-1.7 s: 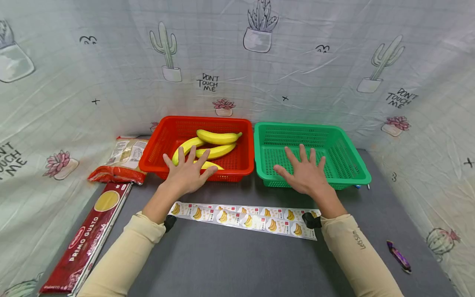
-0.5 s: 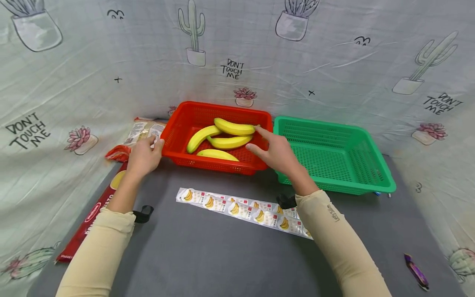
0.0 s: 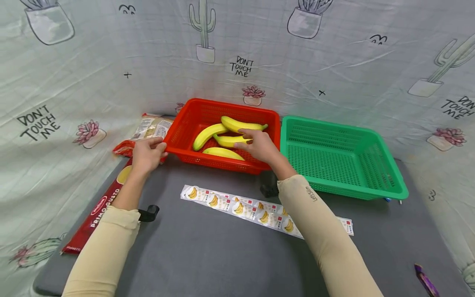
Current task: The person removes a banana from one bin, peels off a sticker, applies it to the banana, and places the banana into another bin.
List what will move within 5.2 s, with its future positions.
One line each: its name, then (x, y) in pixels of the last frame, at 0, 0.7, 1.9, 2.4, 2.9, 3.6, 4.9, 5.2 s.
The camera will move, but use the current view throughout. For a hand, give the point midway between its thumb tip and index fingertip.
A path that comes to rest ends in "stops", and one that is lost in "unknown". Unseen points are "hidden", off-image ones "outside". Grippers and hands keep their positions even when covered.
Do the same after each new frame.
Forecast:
yellow banana: (223, 153) (223, 153) (222, 151) (224, 141) (233, 133) (233, 190) (241, 229) (241, 228)
left hand: (162, 140) (163, 141) (162, 141) (162, 141) (163, 141) (162, 141) (159, 146) (171, 161)
right hand: (235, 138) (233, 148) (233, 152) (235, 142) (247, 138) (248, 196) (253, 231) (254, 230)

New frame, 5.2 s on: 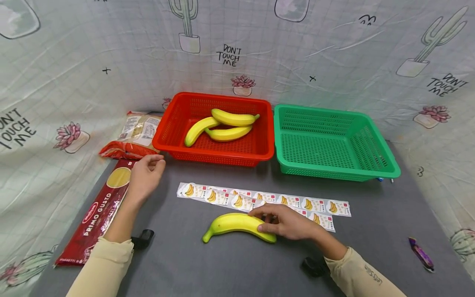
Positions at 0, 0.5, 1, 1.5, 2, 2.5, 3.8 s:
banana label sticker: (194, 191) (194, 191) (194, 191) (200, 182) stops
banana label sticker: (217, 196) (217, 196) (217, 196) (222, 190) stops
left hand: (162, 160) (188, 190) (187, 189) (191, 183) (193, 179) (193, 179) (192, 175)
right hand: (252, 223) (252, 223) (252, 223) (254, 221) (231, 178) (205, 177) (205, 180)

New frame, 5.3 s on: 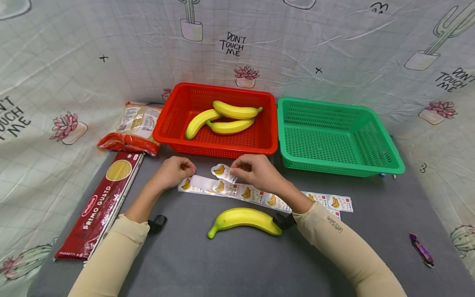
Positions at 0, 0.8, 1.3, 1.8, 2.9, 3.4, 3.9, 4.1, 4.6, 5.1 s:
banana label sticker: (223, 172) (231, 175) (240, 178) (248, 187) (250, 216) stops
left hand: (193, 171) (224, 174) (231, 177) (237, 187) (239, 217) stops
right hand: (230, 174) (236, 177) (247, 186) (256, 196) (261, 222) (261, 222) (260, 219) (255, 216) stops

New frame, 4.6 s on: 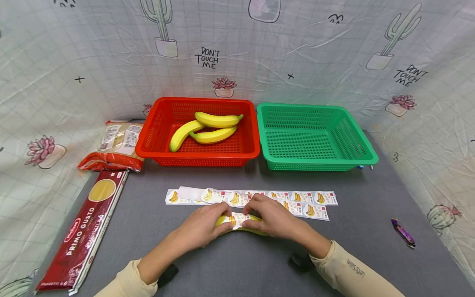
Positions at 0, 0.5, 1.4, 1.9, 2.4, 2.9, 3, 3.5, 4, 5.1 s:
yellow banana: (236, 224) (237, 223) (239, 222) (239, 221) (282, 170) (329, 126) (333, 128) (331, 138) (326, 143) (318, 142)
banana label sticker: (237, 220) (238, 220) (240, 218) (240, 218) (279, 166) (325, 125) (329, 125) (327, 137) (322, 141) (317, 142)
left hand: (230, 223) (230, 222) (234, 220) (234, 222) (271, 172) (318, 129) (323, 129) (323, 141) (321, 145) (133, 125)

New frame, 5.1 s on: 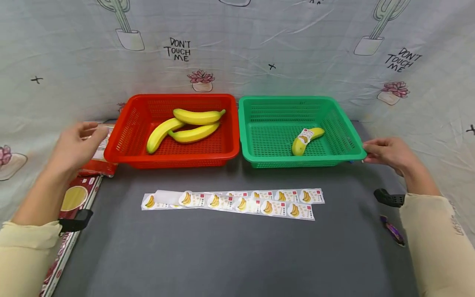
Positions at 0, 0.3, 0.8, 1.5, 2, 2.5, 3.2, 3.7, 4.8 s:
yellow banana: (198, 117) (198, 117) (198, 117) (198, 117) (198, 117) (198, 117) (196, 120) (193, 114) (206, 178)
left hand: (97, 129) (106, 145) (113, 144) (108, 144) (109, 143) (107, 144) (108, 145) (108, 144) (110, 142)
right hand: (360, 146) (361, 146) (361, 147) (347, 121) (244, 98) (195, 108) (196, 117) (194, 112) (212, 183)

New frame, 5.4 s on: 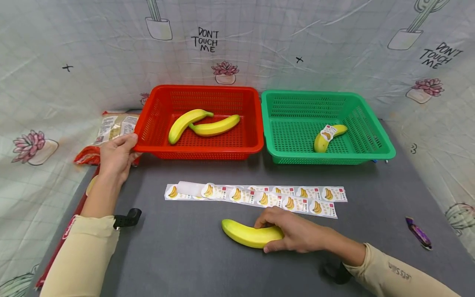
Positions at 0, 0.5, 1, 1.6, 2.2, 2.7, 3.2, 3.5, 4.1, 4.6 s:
left hand: (136, 132) (134, 132) (179, 169) (200, 186) (201, 184) (204, 183) (208, 183) (208, 184) (206, 184) (199, 181)
right hand: (258, 242) (258, 245) (258, 245) (257, 245) (258, 245) (242, 182) (222, 183) (223, 185) (222, 184) (220, 182)

